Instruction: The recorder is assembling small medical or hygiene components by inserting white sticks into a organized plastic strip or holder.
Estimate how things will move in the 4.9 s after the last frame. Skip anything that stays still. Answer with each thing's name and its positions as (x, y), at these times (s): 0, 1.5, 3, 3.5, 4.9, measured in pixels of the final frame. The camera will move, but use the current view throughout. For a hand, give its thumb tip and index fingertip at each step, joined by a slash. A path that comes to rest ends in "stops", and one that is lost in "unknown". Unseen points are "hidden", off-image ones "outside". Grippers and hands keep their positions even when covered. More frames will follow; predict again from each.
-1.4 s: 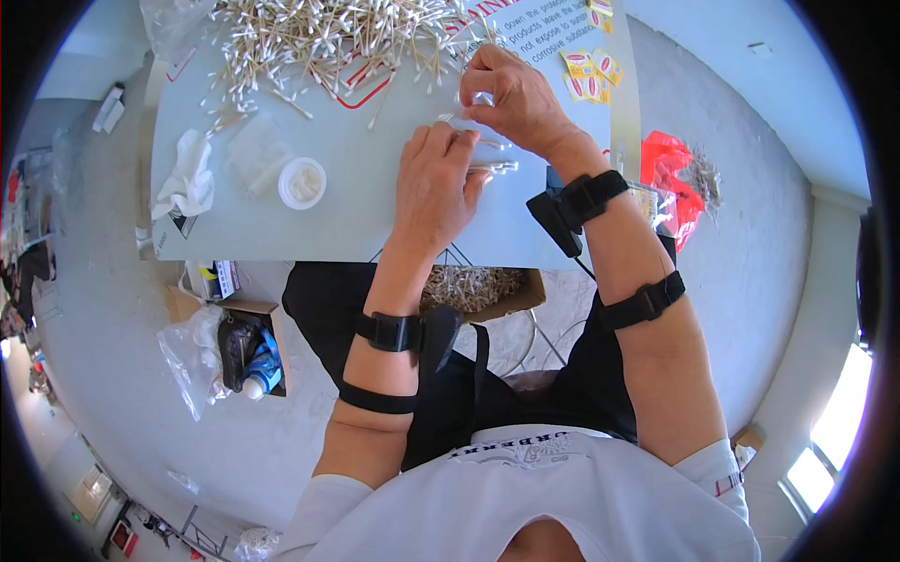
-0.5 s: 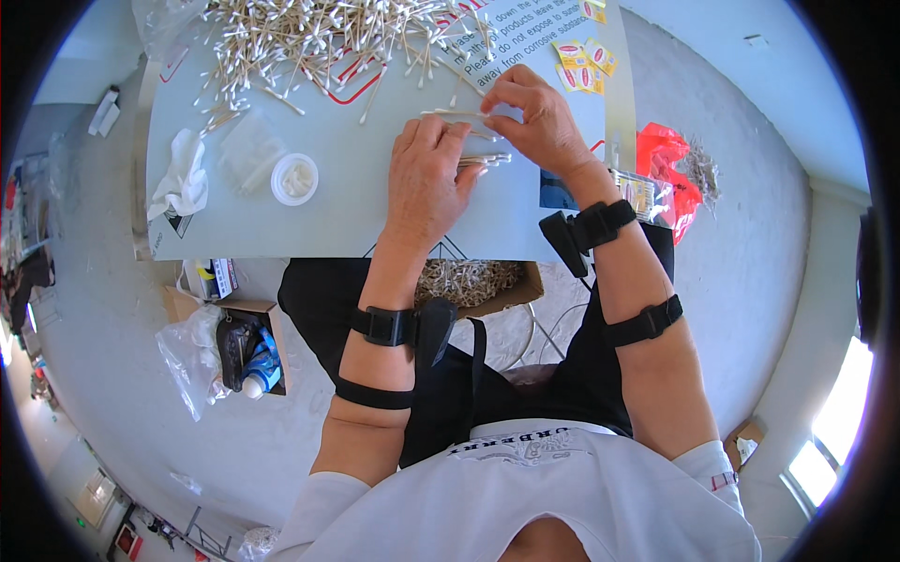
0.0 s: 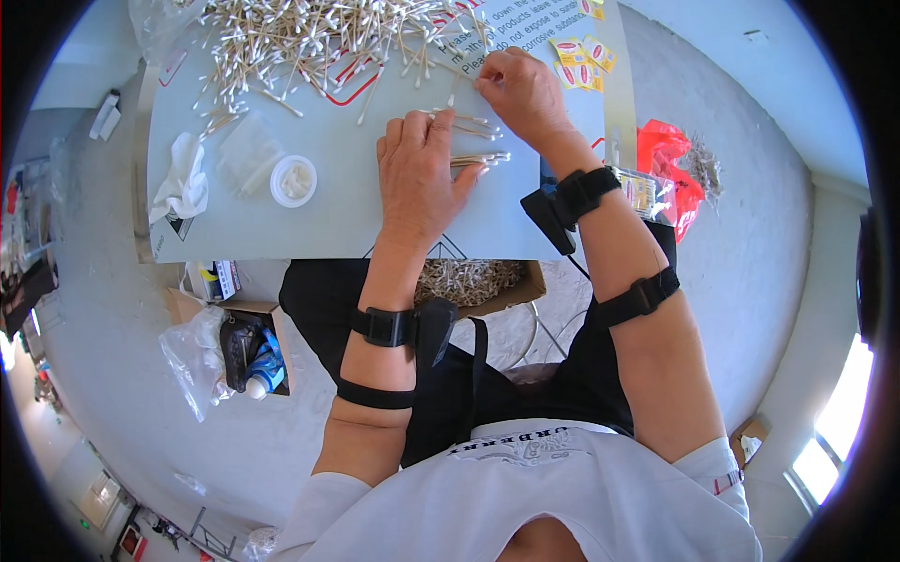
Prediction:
bunch of cotton swabs: (475, 160) (461, 143) hidden (486, 157) (506, 178)
right hand: (480, 78)/(484, 76) (483, 134)/(486, 121) (486, 56)/(505, 49) (515, 74)/(518, 73) (542, 133)/(545, 121)

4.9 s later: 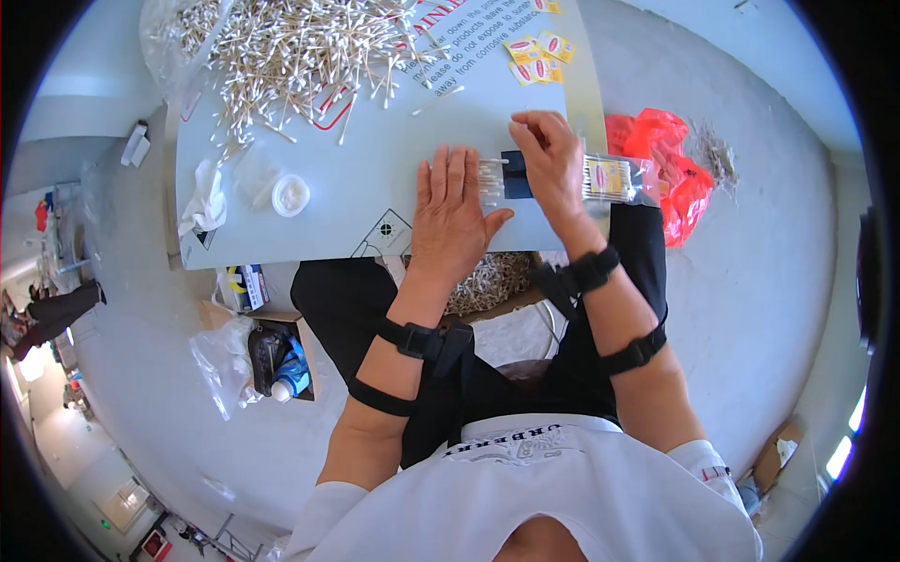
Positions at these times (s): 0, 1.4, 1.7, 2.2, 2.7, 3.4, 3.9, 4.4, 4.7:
bunch of cotton swabs: (481, 178) (484, 155) (484, 158) (486, 158) (490, 164) (503, 170) stops
left hand: (504, 214)/(473, 153) (469, 151)/(469, 145) (468, 144)/(467, 140) (467, 148)/(466, 145) (472, 157)/(483, 144) (459, 135)/(456, 108) (487, 182)/(468, 137) (506, 202)/(474, 146) (492, 206)/(471, 140)
right hand: (509, 132)/(512, 120) (503, 215)/(513, 208) (504, 206)/(509, 205) (504, 203)/(509, 204) (512, 195)/(514, 186) (534, 149)/(533, 126) (526, 158)/(525, 152) (528, 155)/(532, 156) (550, 150)/(547, 144)

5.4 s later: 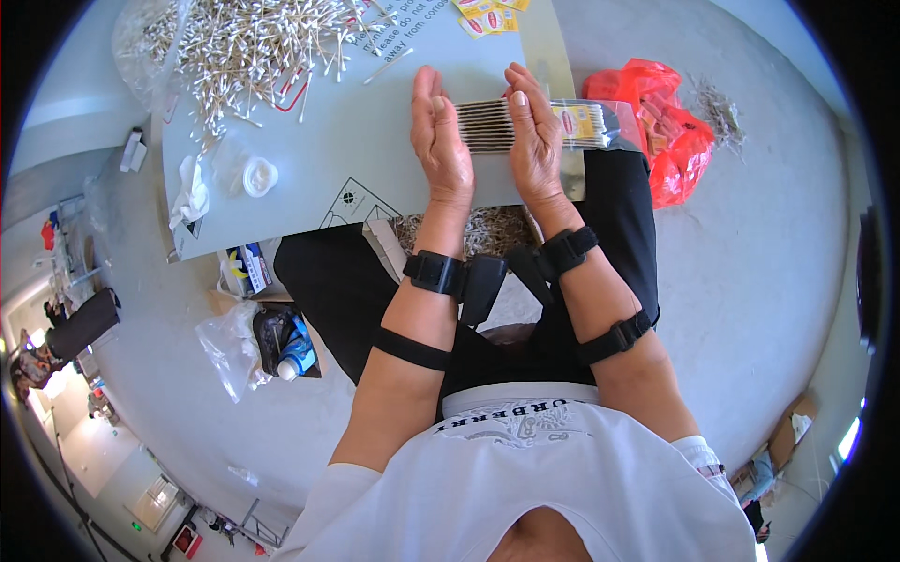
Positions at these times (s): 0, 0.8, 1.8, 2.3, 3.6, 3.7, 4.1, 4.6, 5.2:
bunch of cotton swabs: (485, 125) (502, 125) (540, 122) (539, 122) hidden hidden hidden hidden hidden
clear swab packet with yellow label: (589, 124) (605, 122) (578, 123) (562, 124) (576, 128) stops
left hand: (437, 95)/(425, 67) (515, 159)/(485, 97) (548, 157)/(530, 96) (527, 101)/(502, 67) (340, 104)/(303, 92) (329, 113)/(302, 105) (380, 124)/(374, 118) (361, 75)/(348, 79) (364, 86)/(357, 88)
right hand: (517, 94)/(507, 74) (515, 146)/(506, 102) (559, 117)/(557, 82) (581, 95)/(570, 104) (549, 92)/(554, 71) (478, 88)/(477, 63) (426, 85)/(423, 79) (438, 116)/(438, 102) (467, 100)/(455, 81)

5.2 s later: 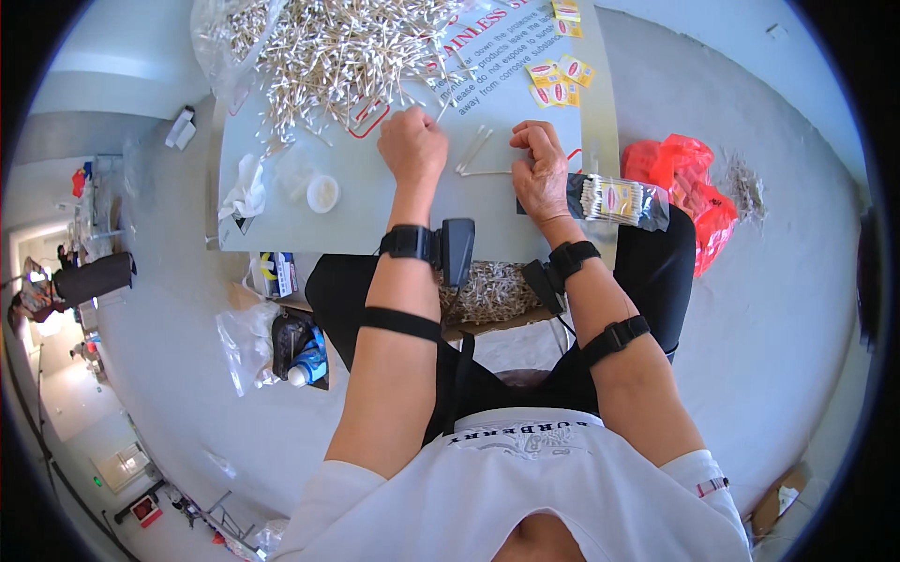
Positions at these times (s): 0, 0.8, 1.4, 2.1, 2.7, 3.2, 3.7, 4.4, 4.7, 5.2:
bunch of cotton swabs: (478, 157) (494, 157) (490, 175) (490, 174) (486, 166) hidden hidden (491, 166) stops
left hand: (433, 127)/(426, 127) (478, 130)/(481, 122) (435, 85)/(442, 62) (443, 101)/(443, 98) (463, 143)/(461, 141) (511, 126)/(500, 108) (507, 138)/(499, 130) (407, 124)/(408, 119) (428, 101)/(413, 109) (420, 132)/(416, 134)
right hand: (526, 162)/(519, 143) (516, 153)/(517, 130) (503, 151)/(515, 152) (504, 151)/(511, 147) (502, 156)/(508, 149) (520, 156)/(525, 153) (515, 147)/(522, 146) (521, 157)/(521, 150) (527, 155)/(526, 150) (529, 150)/(525, 139)

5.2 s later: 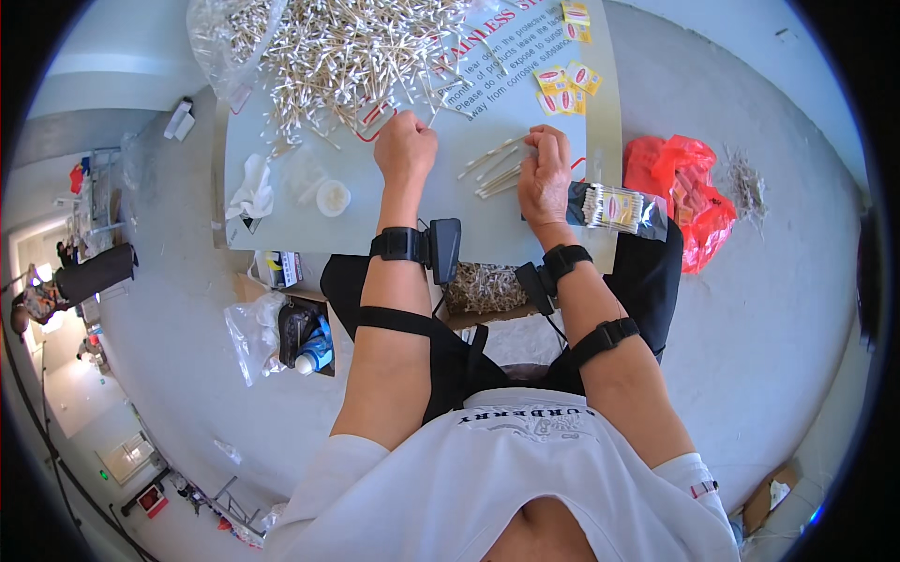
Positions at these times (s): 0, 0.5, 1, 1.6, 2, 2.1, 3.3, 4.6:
left hand: (424, 133)/(420, 135) (461, 183)/(457, 168) (474, 185)/(475, 171) (478, 181)/(478, 169) (480, 181)/(475, 164) (477, 177)/(470, 160) (454, 130)/(455, 121) (444, 131)/(441, 132)
right hand: (532, 155)/(529, 145) (526, 164)/(514, 150) (535, 173)/(525, 163) (529, 171)/(523, 159) (521, 167)/(520, 147) (523, 161)/(524, 139) stops

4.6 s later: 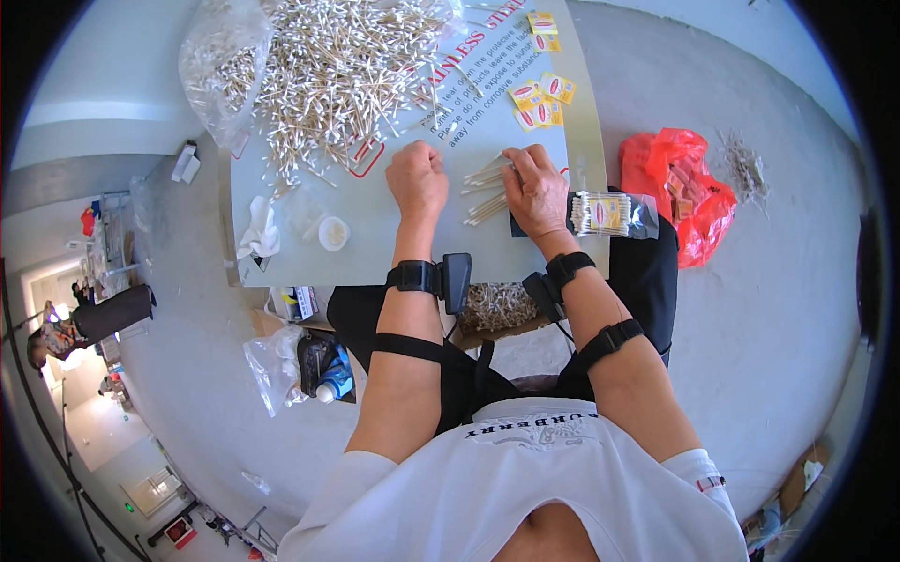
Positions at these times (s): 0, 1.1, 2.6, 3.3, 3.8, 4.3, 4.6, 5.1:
bunch of cotton swabs: (488, 191) (492, 188) (519, 187) (514, 196) (524, 197) (541, 184) (550, 185) hidden
left hand: (432, 158)/(430, 160) (444, 144)/(442, 141) (527, 204)/(504, 157) (489, 173)/(480, 145) (502, 178)/(481, 147) (548, 206)/(525, 162) (563, 212)/(539, 164) (552, 202)/(542, 163)
right hand: (508, 168)/(508, 155) (516, 164)/(514, 152) (554, 156)/(541, 142) (549, 162)/(535, 147) (545, 159)/(539, 142) (553, 157)/(549, 136) stops

